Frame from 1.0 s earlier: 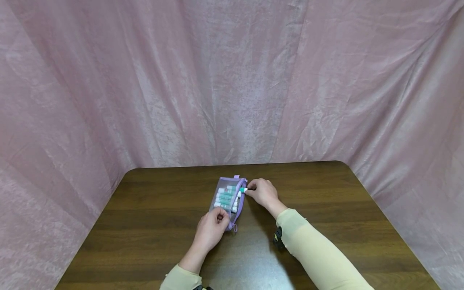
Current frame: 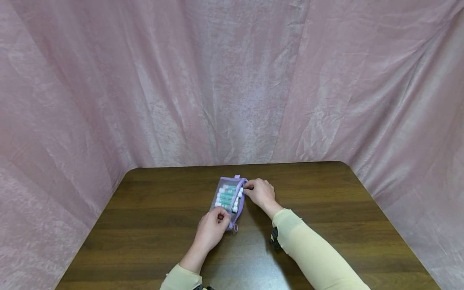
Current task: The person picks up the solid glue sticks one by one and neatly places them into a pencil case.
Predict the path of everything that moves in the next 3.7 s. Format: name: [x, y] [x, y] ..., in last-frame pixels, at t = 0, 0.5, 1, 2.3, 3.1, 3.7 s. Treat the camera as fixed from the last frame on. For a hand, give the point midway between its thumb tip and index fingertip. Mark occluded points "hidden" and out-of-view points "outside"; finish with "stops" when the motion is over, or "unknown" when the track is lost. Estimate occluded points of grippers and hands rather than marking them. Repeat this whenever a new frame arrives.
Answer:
right hand: [241, 188] [240, 188] [241, 189] [239, 190] [252, 191] unknown

